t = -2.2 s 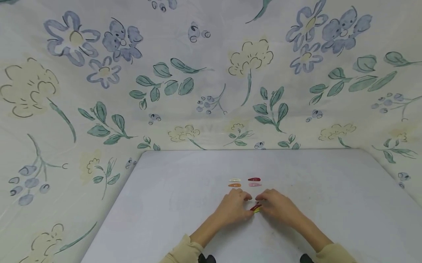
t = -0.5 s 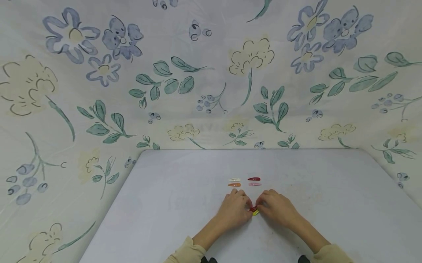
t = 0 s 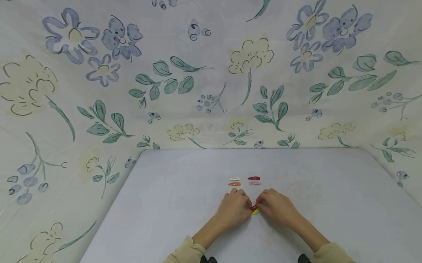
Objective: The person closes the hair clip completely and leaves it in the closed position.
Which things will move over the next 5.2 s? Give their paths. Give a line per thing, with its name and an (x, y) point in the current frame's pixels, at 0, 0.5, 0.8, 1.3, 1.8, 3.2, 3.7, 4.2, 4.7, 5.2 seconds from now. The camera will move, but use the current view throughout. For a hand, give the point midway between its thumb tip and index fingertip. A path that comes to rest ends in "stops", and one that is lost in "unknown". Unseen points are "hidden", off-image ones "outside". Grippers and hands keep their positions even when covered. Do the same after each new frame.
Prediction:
dark red snap hair clip: (255, 207) (254, 205) (253, 204) (251, 201) (245, 196) (238, 180) stops
left hand: (239, 208) (237, 206) (236, 205) (234, 201) (230, 195) (226, 180) stops
right hand: (247, 206) (246, 205) (245, 202) (243, 201) (238, 196) (232, 180) stops

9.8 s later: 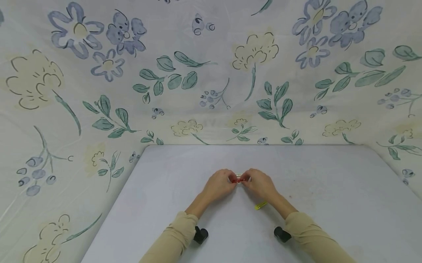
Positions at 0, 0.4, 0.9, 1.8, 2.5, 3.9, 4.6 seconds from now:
left hand: (225, 181) (223, 182) (223, 183) (223, 183) (226, 183) (242, 197) (246, 205)
right hand: (231, 181) (230, 182) (232, 183) (231, 183) (232, 182) (252, 196) (254, 204)

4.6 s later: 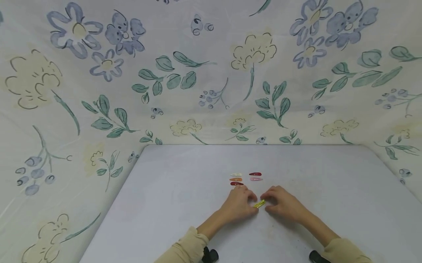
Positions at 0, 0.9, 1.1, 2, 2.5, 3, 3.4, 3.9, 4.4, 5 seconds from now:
yellow snap hair clip: (259, 205) (260, 206) (260, 206) (260, 205) (258, 204) (258, 201) (255, 198) (253, 192) (250, 181) (248, 174)
left hand: (245, 204) (244, 205) (244, 205) (243, 202) (242, 201) (242, 200) (241, 197) (237, 190) (235, 180) (233, 174)
right hand: (252, 203) (253, 205) (252, 206) (252, 204) (250, 203) (249, 201) (245, 198) (243, 192) (241, 182) (240, 175)

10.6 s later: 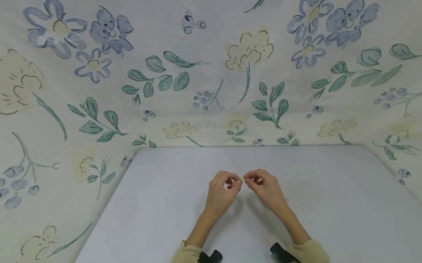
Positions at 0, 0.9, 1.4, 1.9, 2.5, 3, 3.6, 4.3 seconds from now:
yellow snap hair clip: (243, 179) (248, 175) (252, 173) (253, 174) (255, 179) (255, 183) (254, 187) (255, 188)
left hand: (229, 179) (233, 175) (238, 173) (239, 174) (241, 179) (240, 183) (238, 187) (238, 187)
right hand: (234, 179) (240, 176) (244, 173) (245, 175) (247, 180) (247, 184) (247, 187) (249, 187)

